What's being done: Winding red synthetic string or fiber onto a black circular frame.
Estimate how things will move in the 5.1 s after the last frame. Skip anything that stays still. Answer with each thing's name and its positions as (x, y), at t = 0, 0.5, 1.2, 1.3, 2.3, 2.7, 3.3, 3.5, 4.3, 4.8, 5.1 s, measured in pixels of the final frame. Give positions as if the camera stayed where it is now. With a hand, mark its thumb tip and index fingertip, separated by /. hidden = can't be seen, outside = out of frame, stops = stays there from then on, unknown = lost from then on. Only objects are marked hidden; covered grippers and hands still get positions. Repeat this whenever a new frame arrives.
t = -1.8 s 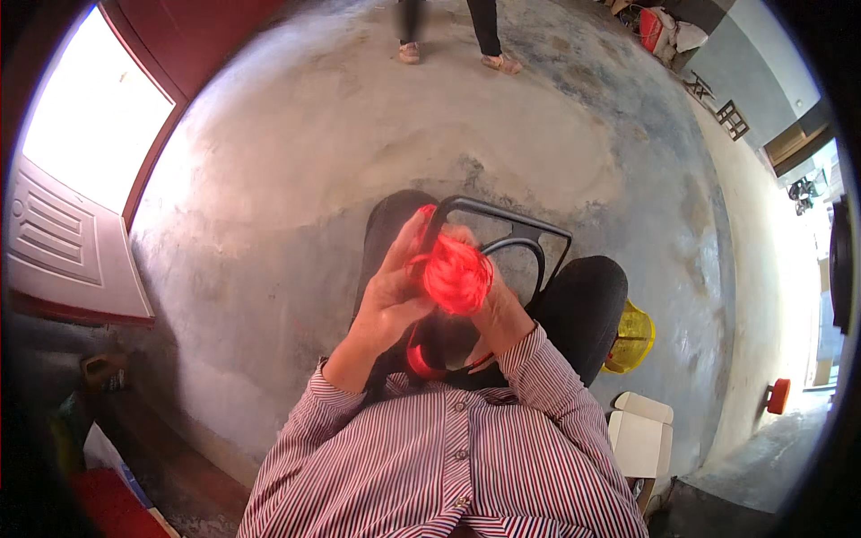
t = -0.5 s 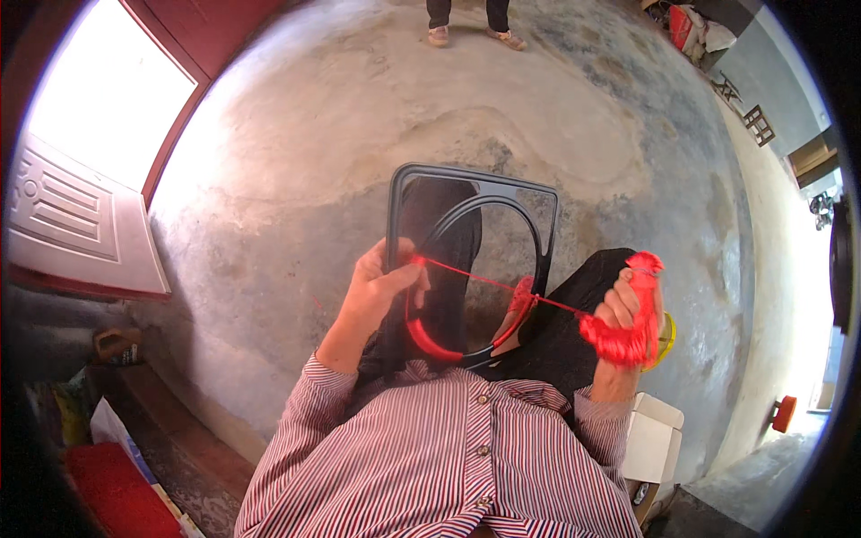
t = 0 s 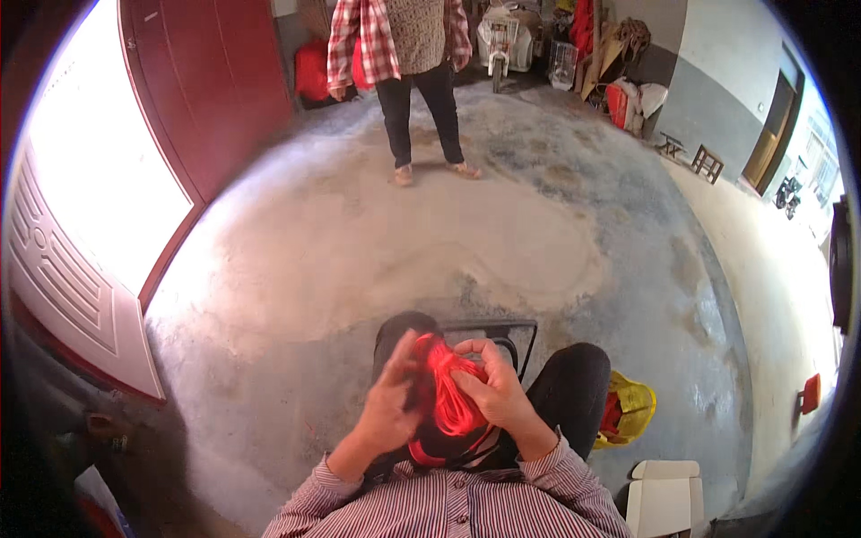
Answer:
black plastic frame with inner ring: (467, 393) (472, 393) (467, 387) (460, 388) (463, 389) (475, 391) (483, 413) (480, 401) (467, 394) (480, 401) (484, 414)
bundle of red string: (451, 387) (444, 367) (527, 402) (547, 414) (450, 398) (445, 392) (466, 392) (469, 357) (555, 398) (461, 384) (465, 393)
left hand: (423, 393)/(430, 371) (428, 400)/(436, 368) (421, 392)/(419, 378) (418, 391)/(418, 383) (414, 396)/(421, 369) (436, 404)/(449, 372) (449, 434)/(468, 403) (438, 416)/(430, 340) (424, 391)/(423, 379) (448, 408)/(454, 365) (443, 434)/(459, 395)
right hand: (451, 380)/(454, 350) (484, 359)/(465, 355) (533, 386)/(510, 365) (572, 401)/(541, 392) (460, 377)/(466, 364) (452, 377)/(458, 367) (466, 388)/(440, 360) (489, 348)/(470, 342) (576, 377)/(552, 377) (464, 383)/(464, 360) (450, 403)/(441, 377)

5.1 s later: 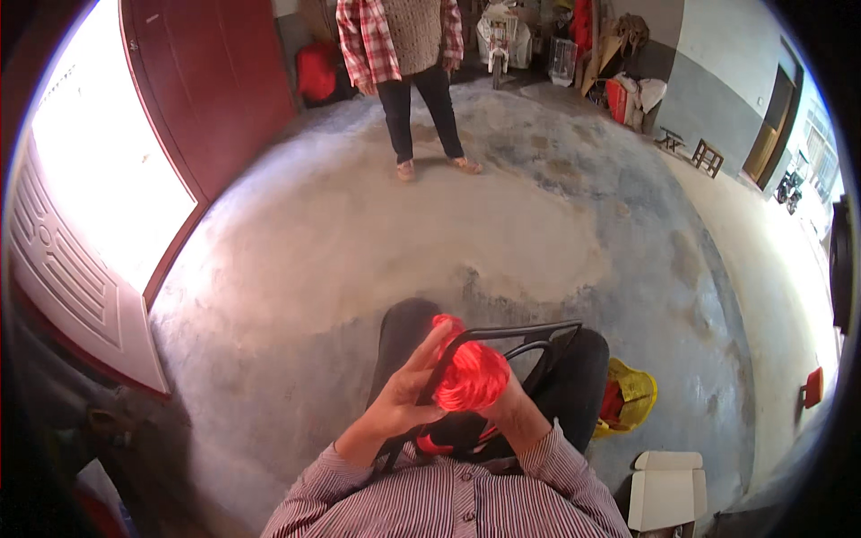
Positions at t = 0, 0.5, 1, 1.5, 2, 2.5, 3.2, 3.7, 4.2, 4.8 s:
black plastic frame with inner ring: (484, 390) (471, 376) (457, 371) (483, 375) (485, 381) (472, 374) (483, 382) (474, 377) (460, 370) (487, 381)
bundle of red string: (467, 371) (537, 399) (557, 390) (455, 374) (473, 346) (513, 396) (451, 371) (492, 382) (522, 374) (450, 368)
left hand: (444, 410)/(460, 370) (429, 380)/(425, 373) (410, 367)/(408, 352) (439, 386)/(449, 355) (437, 403)/(446, 384) (432, 378)/(432, 366) (438, 403)/(450, 358) (430, 382)/(431, 339) (421, 368)/(420, 356) (438, 402)/(454, 367)
right hand: (452, 382)/(444, 357) (558, 376)/(523, 370) (581, 363)/(550, 366) (458, 355)/(460, 341) (499, 337)/(485, 325) (539, 386)/(503, 383) (495, 365)/(476, 358) (507, 362)/(492, 351) (550, 346)/(525, 347) (498, 359)/(479, 357)

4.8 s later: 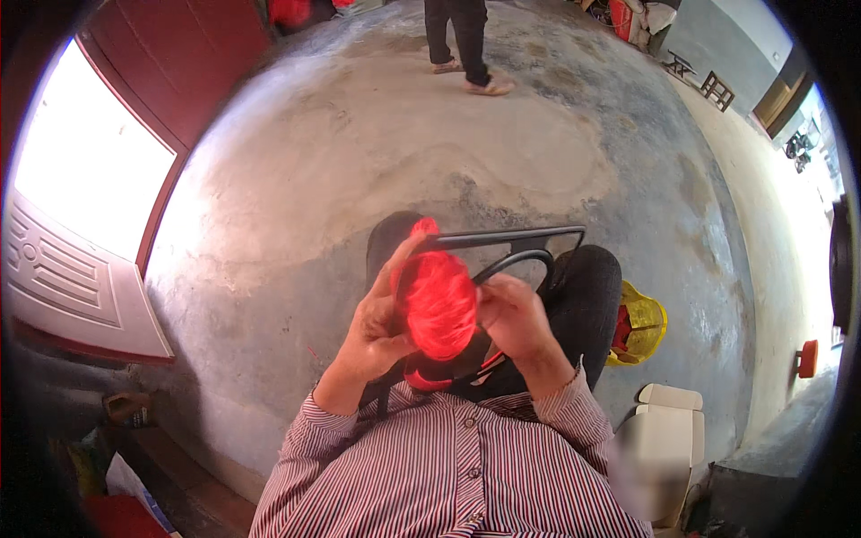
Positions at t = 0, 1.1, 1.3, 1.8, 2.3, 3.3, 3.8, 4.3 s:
black plastic frame with inner ring: (482, 309) (440, 294) (456, 299) (474, 308) (470, 310) (468, 303) (488, 320) (462, 303)
bundle of red string: (437, 296) (574, 286) (474, 297) (423, 296) (493, 296) (479, 306) (473, 315) (569, 358)
left hand: (427, 338)/(442, 295) (377, 293)/(375, 281) (402, 304)/(402, 297) (418, 322)/(425, 288) (411, 332)/(411, 312) (428, 308)/(433, 295) (442, 353)/(472, 306) (419, 307)/(420, 295)
right hand: (493, 282)/(471, 281) (587, 272)/(574, 265) (486, 308)/(473, 275) (493, 279)/(473, 275) (508, 295)/(491, 280) (495, 307)/(495, 271) (482, 279)/(460, 262) (618, 328)/(568, 331)

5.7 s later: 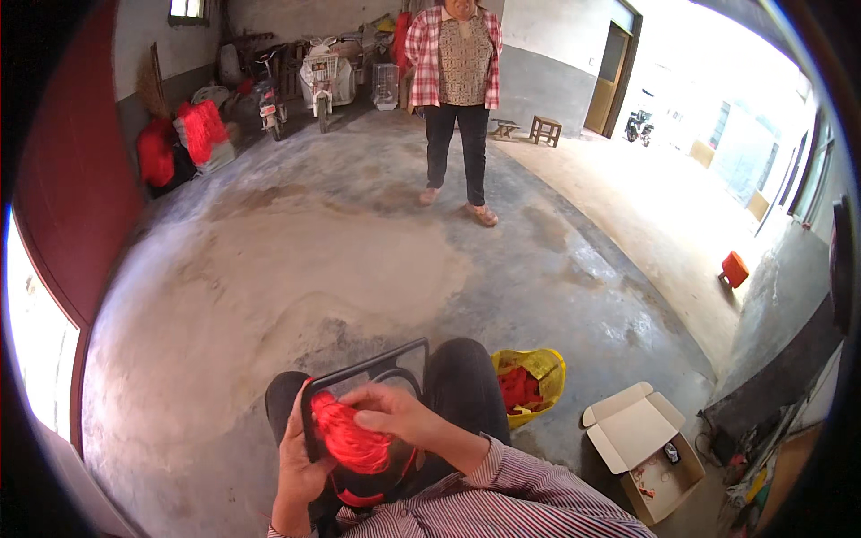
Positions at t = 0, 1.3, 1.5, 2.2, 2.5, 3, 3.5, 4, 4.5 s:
black plastic frame with inner ring: (374, 430) (365, 432) (355, 431) (372, 427) (382, 438) (361, 426) (361, 428) (376, 423) (359, 424)
bundle of red string: (350, 433) (399, 435) (406, 411) (342, 426) (356, 442) (421, 421) (419, 423) (358, 433) (326, 439)
left hand: (346, 450)/(319, 396) (322, 452)/(319, 431) (315, 448)/(311, 430) (338, 451)/(331, 417) (334, 447)/(336, 413) (324, 445)/(324, 430) (325, 449)/(323, 419) (293, 428)/(337, 433) (287, 426)/(303, 417)
right hand: (355, 415)/(354, 408) (412, 412)/(384, 417) (419, 398)/(400, 387) (378, 399)/(363, 403) (345, 407)/(328, 411) (426, 394)/(397, 394) (429, 388)/(407, 409) (352, 421)/(347, 394) (471, 194)/(479, 165)

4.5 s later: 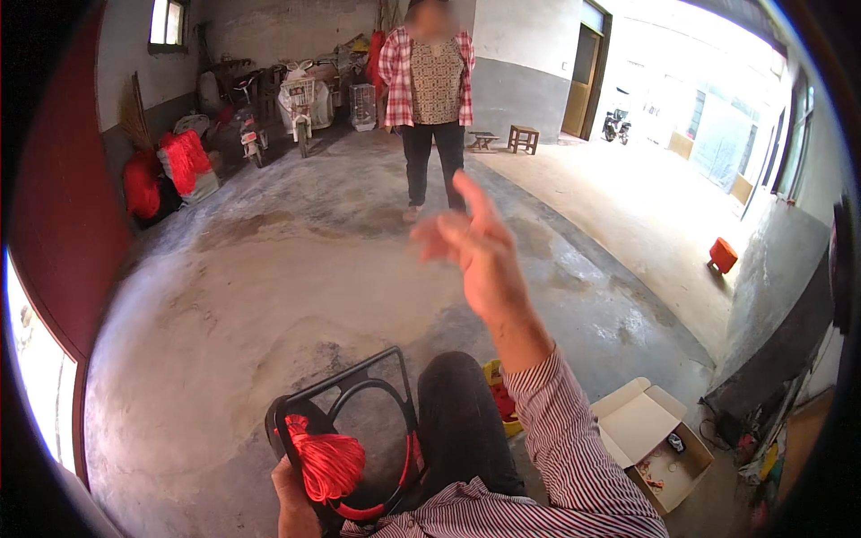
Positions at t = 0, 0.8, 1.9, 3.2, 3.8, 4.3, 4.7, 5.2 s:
black plastic frame with inner ring: (357, 444) (377, 445) (350, 447) (346, 441) (384, 447) (333, 442) (325, 446) (341, 438)
bundle of red string: (326, 460) (351, 485) (364, 433) (369, 464) (369, 481) (456, 423) (469, 417) (340, 456)
left hand: (286, 450)/(301, 440) (304, 470)/(326, 452) (306, 470)/(307, 463) (299, 442)/(327, 440) (317, 464)/(332, 444) (282, 448)/(302, 444) (288, 445)/(291, 436) (308, 448)/(325, 436)
right hand: (443, 214)/(451, 184) (323, 450)/(306, 454) (401, 400)/(370, 411) (364, 452)/(345, 421) (344, 435)/(316, 451) (469, 364)/(445, 394) (481, 367)/(448, 392) (347, 427)/(338, 421)

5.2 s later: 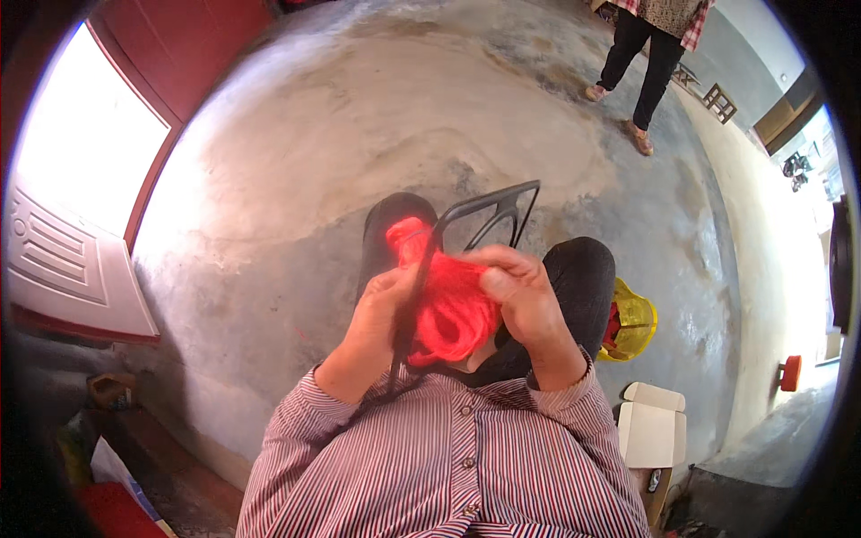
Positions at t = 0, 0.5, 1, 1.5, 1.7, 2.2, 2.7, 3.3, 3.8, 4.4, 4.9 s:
black plastic frame with inner ring: (457, 276) (479, 280) (417, 271) (473, 274) (473, 281) (455, 278) (454, 284) stops
bundle of red string: (444, 296) (479, 261) (606, 342) (474, 306) (451, 311) (424, 249) (422, 265) stops
left hand: (412, 271)/(437, 265) (399, 268)/(453, 296) (376, 259)/(375, 248) (405, 271)/(442, 276) (417, 290)/(441, 282) (383, 239)/(411, 238) (384, 244)/(402, 244) (387, 243)/(403, 240) (378, 246)/(399, 239) (381, 240)/(397, 242) (386, 245)/(398, 250)
right hand: (474, 267)/(464, 255) (540, 258)/(505, 240) (640, 294)/(603, 289) (480, 305)/(470, 267) (475, 304)/(460, 284) (449, 316)/(449, 303) (431, 343)/(423, 326) (423, 345)/(421, 332) (427, 346)/(421, 334) (424, 340)/(423, 330) (434, 340)/(437, 336)

